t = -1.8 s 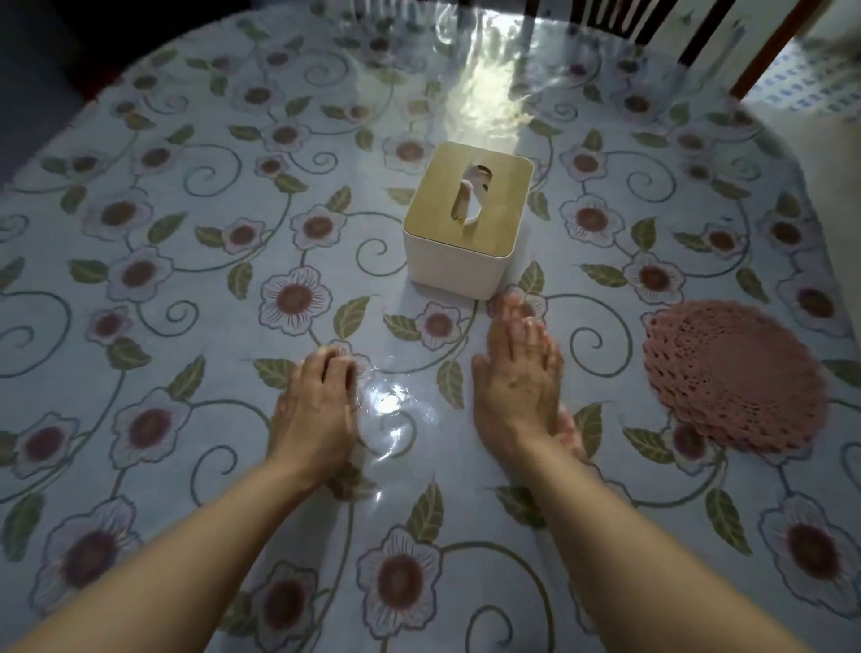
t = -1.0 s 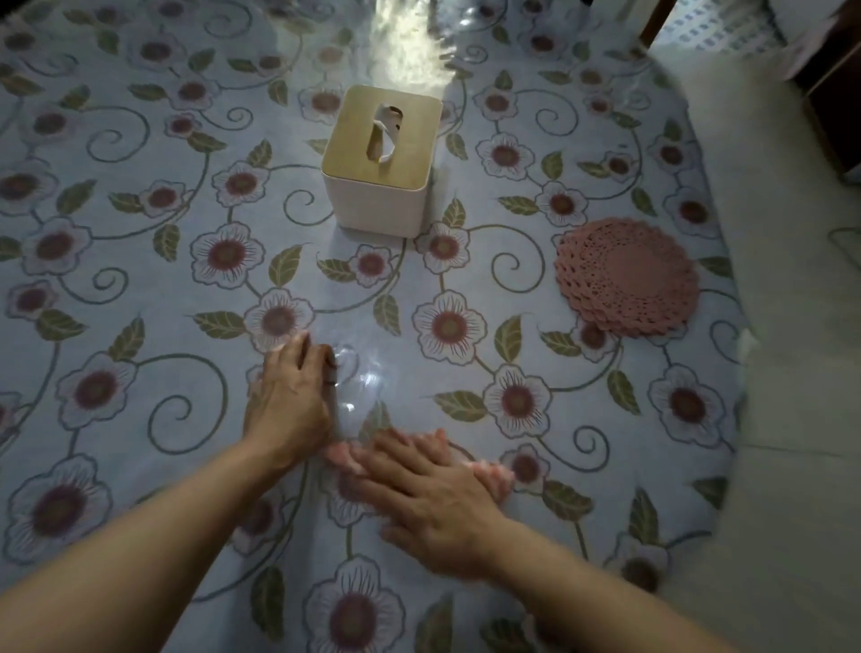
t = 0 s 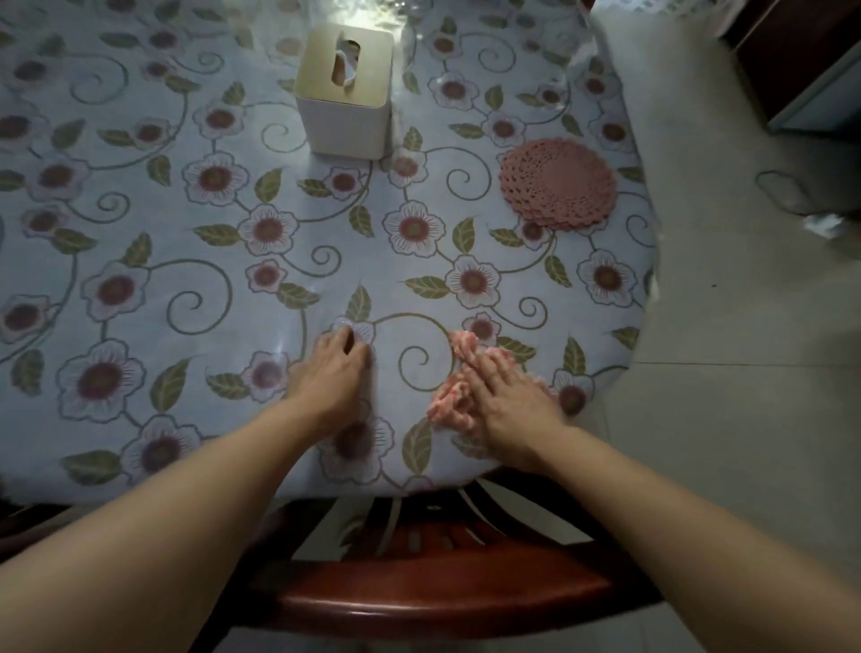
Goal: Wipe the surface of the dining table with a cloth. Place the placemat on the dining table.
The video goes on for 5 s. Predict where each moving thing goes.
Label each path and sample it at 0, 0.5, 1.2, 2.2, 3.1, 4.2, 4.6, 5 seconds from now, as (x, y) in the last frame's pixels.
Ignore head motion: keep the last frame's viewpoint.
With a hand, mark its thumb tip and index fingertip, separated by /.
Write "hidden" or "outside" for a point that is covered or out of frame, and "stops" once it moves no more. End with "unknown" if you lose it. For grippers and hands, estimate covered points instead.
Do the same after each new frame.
pink striped cloth: (474, 386) (524, 367) (516, 347) (641, 76) (564, 10) (567, 18) stops
left hand: (349, 391)/(364, 355) (456, 352)/(451, 322) (501, 304)/(479, 275) (634, 63)/(602, 39) (570, 2)/outside (566, 214)/(526, 215) (561, 222)/(522, 224) (569, 216)/(527, 216)
right hand: (472, 412)/(465, 354) (585, 364)/(550, 325) (536, 307)/(514, 299) outside/(690, 0) outside (562, 155)/(535, 139) (560, 164)/(535, 142) (562, 158)/(549, 146)

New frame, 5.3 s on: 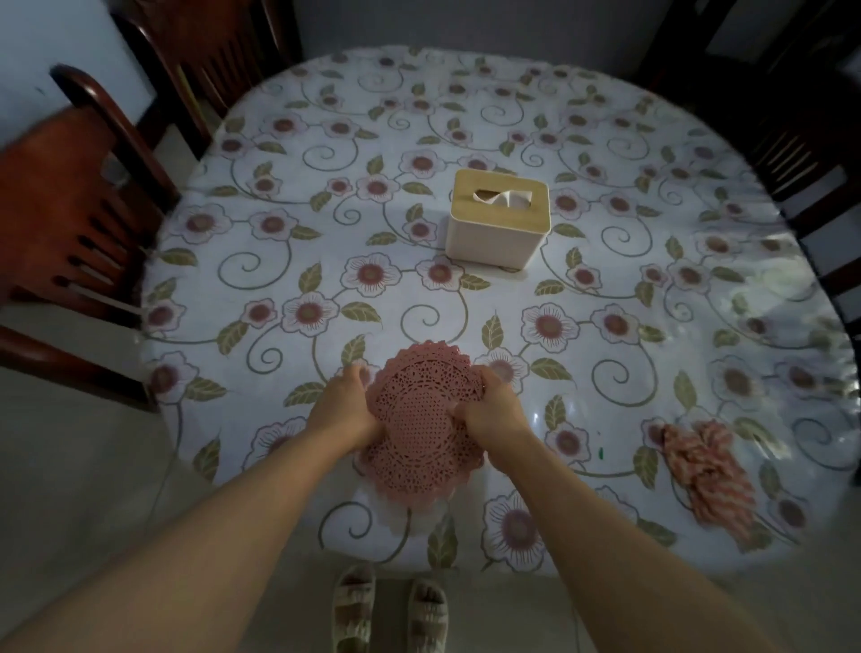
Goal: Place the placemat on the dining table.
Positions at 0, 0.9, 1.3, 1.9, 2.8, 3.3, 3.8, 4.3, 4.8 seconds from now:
pink lace placemat: (422, 421) (279, 275) (153, 232) (175, 212) (335, 248) (323, 288) (323, 279) stops
pink lace placemat: hidden hidden hidden hidden (154, 203) (203, 215) (208, 139) (312, 131) (373, 117)
pink lace placemat: hidden hidden hidden hidden hidden hidden hidden (204, 90) (253, 76)
left hand: (384, 422)/(367, 372) (131, 250)/(176, 242) outside/(7, 198) (34, 173)/(45, 155) (84, 174)/(95, 168) (138, 177)/(151, 177) (120, 92)/(138, 99) (199, 73)/(207, 85) (234, 58)/(232, 64)
right hand: (446, 399)/(456, 375) (317, 254)/(329, 201) (138, 184)/(187, 142) (174, 158)/(196, 136) (345, 243)/(337, 212) (282, 248)/(351, 234) (176, 127)/(234, 107) (330, 111)/(343, 92) (388, 111)/(394, 93)

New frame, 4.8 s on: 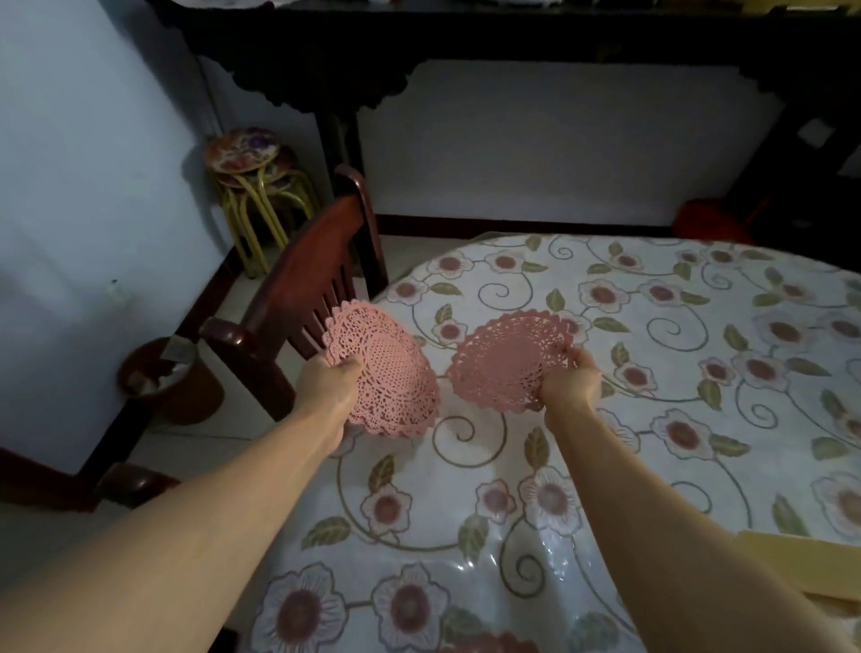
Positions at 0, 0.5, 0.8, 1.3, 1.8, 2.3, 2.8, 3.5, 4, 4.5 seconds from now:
pink lace placemat: (514, 359) (502, 382) (513, 384) stops
pink lace placemat: (381, 369) (401, 388) (457, 425) outside outside outside outside outside stops
left hand: (357, 353)/(349, 348) (384, 375)/(377, 369) (428, 465)/(394, 436) unknown
right hand: (560, 383)/(560, 349) (496, 391)/(556, 363) (501, 457)/(522, 471) unknown

